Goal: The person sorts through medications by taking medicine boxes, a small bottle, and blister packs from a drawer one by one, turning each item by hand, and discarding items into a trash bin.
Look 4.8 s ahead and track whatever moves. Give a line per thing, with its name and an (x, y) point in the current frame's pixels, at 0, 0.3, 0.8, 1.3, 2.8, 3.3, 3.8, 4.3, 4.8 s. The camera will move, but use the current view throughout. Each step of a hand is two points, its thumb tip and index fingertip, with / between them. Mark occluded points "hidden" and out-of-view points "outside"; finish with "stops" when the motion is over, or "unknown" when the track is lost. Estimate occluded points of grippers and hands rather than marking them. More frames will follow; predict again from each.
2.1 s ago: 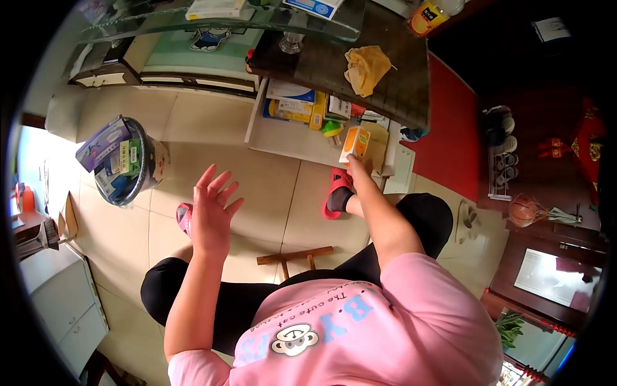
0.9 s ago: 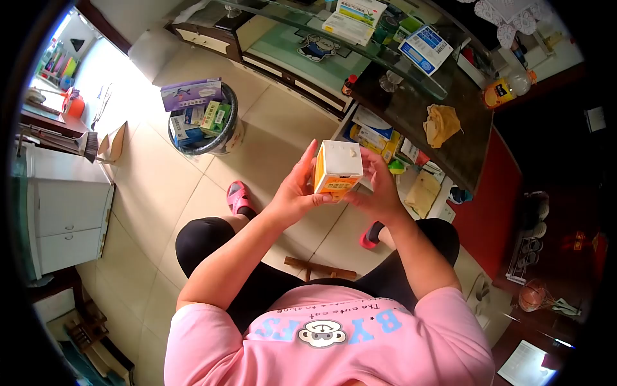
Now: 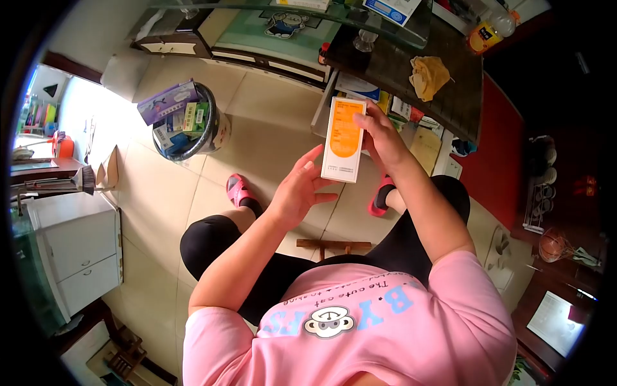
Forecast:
orange and white medicine box: (344, 140) (343, 143) (339, 145) (331, 189) (214, 172) (219, 171) stops
left hand: (311, 159)/(320, 149) (315, 167)/(323, 146) (308, 165)/(317, 149) (318, 191)/(348, 174) (220, 203)/(197, 175) (228, 200)/(206, 174) (235, 198)/(209, 174) (231, 199)/(209, 177) (226, 205)/(205, 180)
right hand: (359, 112)/(348, 105) (361, 109)/(339, 117) (354, 114)/(333, 122) (325, 143)/(316, 154) (241, 160)/(251, 167) (241, 167)/(251, 170) (247, 165)/(255, 168) stops

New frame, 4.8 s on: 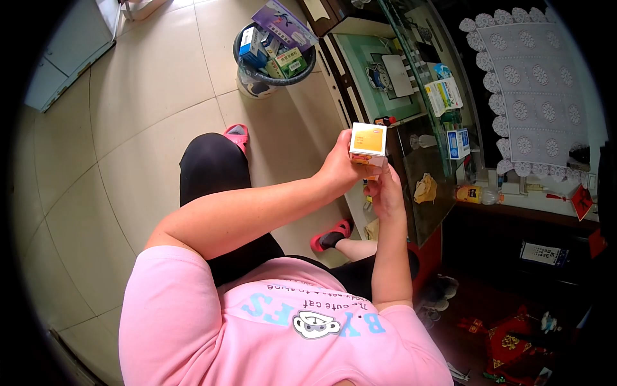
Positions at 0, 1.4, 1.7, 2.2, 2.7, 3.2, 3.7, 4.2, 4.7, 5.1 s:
right hand: (388, 160)/(369, 161) (390, 159)/(373, 162) (390, 162)/(372, 158) (385, 160)/(368, 158) (385, 159)/(368, 162) (389, 160)/(371, 159) (390, 161)/(374, 157) (368, 168)/(372, 148) (374, 167)/(385, 159) (374, 167)/(386, 162)

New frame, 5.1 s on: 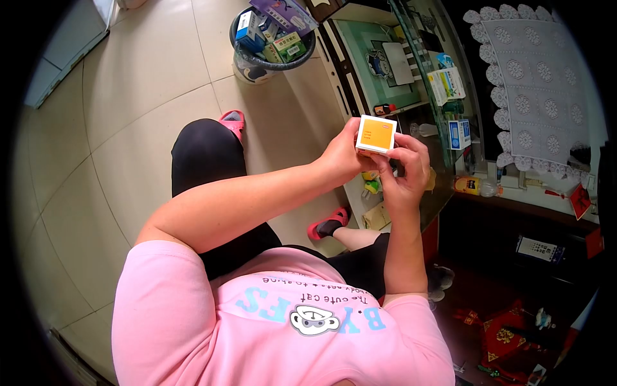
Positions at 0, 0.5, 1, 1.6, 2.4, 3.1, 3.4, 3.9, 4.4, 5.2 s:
orange and white medicine box: (376, 136) (376, 137) (380, 137) (376, 147) (371, 155) (373, 160) (374, 160) (375, 161) (375, 161) (275, 33)
left hand: (381, 162)/(375, 129) (381, 167)/(380, 133) (388, 151)/(382, 123) (397, 178)/(407, 124) (397, 170)/(393, 133) (391, 175)/(390, 139) (392, 175)/(390, 138) (393, 176)/(390, 142) (394, 176)/(390, 142) (359, 104)/(354, 79)
right hand: (377, 156)/(391, 151) (376, 159)/(389, 153) (377, 158)/(410, 124) (367, 157)/(377, 131) (375, 186)/(385, 159) (374, 191)/(384, 164) (373, 192)/(381, 164) (374, 193)/(379, 161) (371, 193)/(378, 163) (299, 39)/(295, 45)

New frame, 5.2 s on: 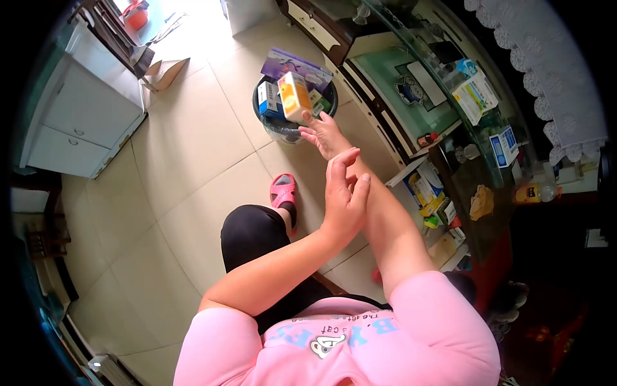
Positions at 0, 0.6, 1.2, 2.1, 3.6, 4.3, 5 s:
small clear bottle with green and yellow cap: hidden (436, 226) (436, 226) (462, 217) (509, 230) (503, 223) (503, 223)
left hand: (366, 178)/(356, 151) (510, 327)/(465, 358) (538, 286)/(512, 318) (449, 187)/(443, 185) (456, 226)/(454, 215) (454, 219)/(449, 208) (444, 214)/(441, 202)
right hand: (307, 111)/(310, 112) (377, 252)/(377, 252) (417, 237)/(425, 239) (464, 230)/(453, 214) (507, 228)/(513, 232) (500, 227)/(500, 230) (446, 215)/(446, 218)

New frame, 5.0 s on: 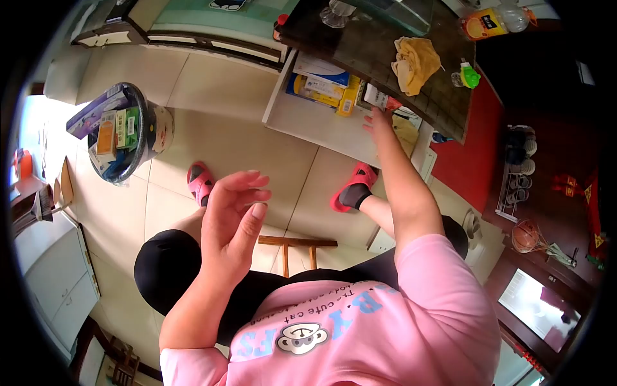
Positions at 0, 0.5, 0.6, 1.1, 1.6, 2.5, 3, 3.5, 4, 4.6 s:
yellow medicine box with cartoon face: (348, 96) (348, 100) (344, 112) (291, 173) (241, 197) (237, 202) (259, 238) (256, 238) (250, 250) (251, 255)
left hand: (261, 205)/(254, 176) (255, 209)/(247, 175) (253, 210)/(245, 176) (204, 203)/(194, 172) (189, 193)/(193, 146) (200, 180)/(202, 147) (247, 196)/(272, 198) (264, 202)/(279, 219) (272, 212)/(286, 223) (263, 213)/(280, 201)
right hand: (371, 104)/(376, 105) (333, 114)/(348, 119) (331, 127)/(344, 132) (329, 189)/(322, 180) (274, 242)/(264, 217) (274, 255)/(270, 201) (273, 260)/(268, 227) (267, 263)/(271, 223) (262, 273)/(267, 235) (264, 271)/(263, 248)

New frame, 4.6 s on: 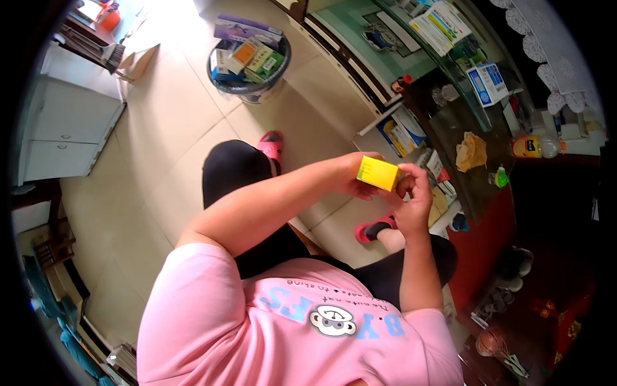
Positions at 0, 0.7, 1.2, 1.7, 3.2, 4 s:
yellow medicine box with cartoon face: (378, 174) (226, 64) (237, 73) (247, 79) stops
flat white and blue medicine box: (410, 126) (410, 126) (410, 126) (410, 126) (413, 143) (397, 148)
left hand: (384, 164)/(387, 168) (220, 64)/(207, 60) (223, 76)/(219, 63) (232, 77)/(226, 72) (360, 143)/(367, 105) (390, 147)/(388, 112)
right hand: (379, 188)/(399, 167) (379, 189)/(394, 159) (380, 187)/(391, 162) (380, 196)/(389, 174) (437, 160)/(439, 151) (417, 145)/(401, 140)

